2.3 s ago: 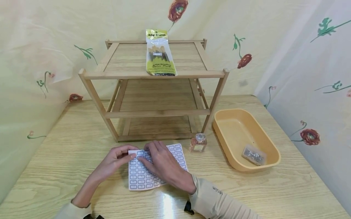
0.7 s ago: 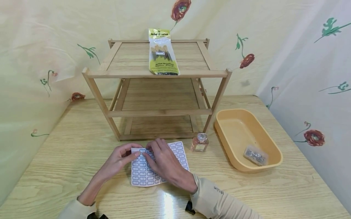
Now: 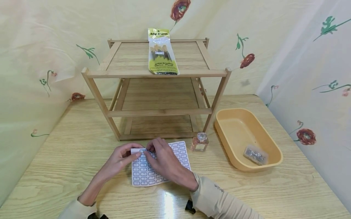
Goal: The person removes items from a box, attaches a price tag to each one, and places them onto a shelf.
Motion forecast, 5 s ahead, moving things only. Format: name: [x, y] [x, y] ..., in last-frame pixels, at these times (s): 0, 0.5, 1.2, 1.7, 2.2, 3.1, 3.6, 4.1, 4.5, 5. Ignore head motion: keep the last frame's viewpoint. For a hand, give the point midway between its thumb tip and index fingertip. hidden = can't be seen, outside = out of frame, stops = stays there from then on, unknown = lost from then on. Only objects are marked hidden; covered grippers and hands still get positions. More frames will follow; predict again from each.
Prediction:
small price label sticker: [142, 150] [142, 151] [142, 151] [142, 152] [151, 147] [162, 144] [164, 144] stops
left hand: [147, 152] [148, 154] [149, 153] [149, 154] [145, 154] [144, 155] [144, 152] [158, 146] [164, 146] [167, 146]
right hand: [152, 152] [152, 151] [150, 155] [151, 153] [160, 148] [171, 145] [173, 144] stops

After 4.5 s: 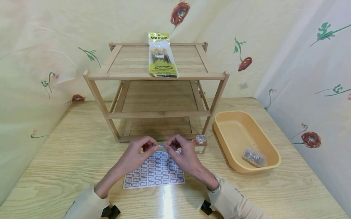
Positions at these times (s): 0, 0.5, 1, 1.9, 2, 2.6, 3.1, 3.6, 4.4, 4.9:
small price label sticker: [162, 146] [164, 147] [170, 146] [181, 147] [183, 147] [190, 148] [196, 148] [198, 147] stops
left hand: [163, 148] [166, 148] [172, 147] [184, 148] [185, 148] [194, 149] [199, 149] [201, 149] stops
right hand: [172, 147] [174, 147] [180, 147] [192, 148] [193, 148] [201, 149] [206, 149] [208, 149] stops

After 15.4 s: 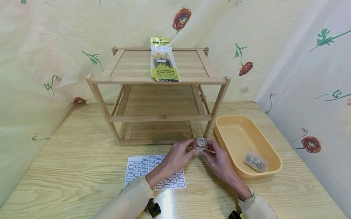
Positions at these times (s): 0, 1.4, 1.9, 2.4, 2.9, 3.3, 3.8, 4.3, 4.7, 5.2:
small price label sticker: [200, 148] [200, 146] [201, 143] [202, 140] [199, 136] [195, 132] [192, 128] [190, 126] [189, 124] [188, 122]
glass perfume bottle: [200, 148] [200, 146] [201, 144] [202, 140] [199, 136] [195, 133] [192, 129] [190, 127] [189, 125] [189, 123]
left hand: [203, 145] [186, 140] [174, 136] [160, 133] [143, 129] [133, 125] [120, 123] [113, 120] [110, 119] [112, 116]
right hand: [208, 149] [209, 147] [210, 145] [212, 142] [209, 138] [205, 134] [202, 130] [201, 128] [200, 125] [199, 124]

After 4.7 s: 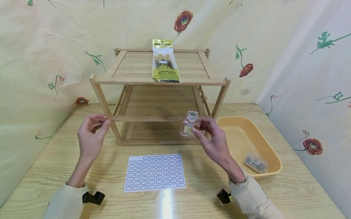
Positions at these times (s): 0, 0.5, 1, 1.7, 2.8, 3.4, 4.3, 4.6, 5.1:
small price label sticker: [190, 125] [188, 123] [185, 119] [176, 112] [169, 103] [165, 101] [161, 101] stops
glass perfume bottle: [190, 125] [189, 123] [185, 120] [177, 113] [169, 104] [166, 102] [162, 102] stops
right hand: [200, 126] [200, 124] [196, 121] [188, 113] [179, 104] [176, 102] [171, 102] stops

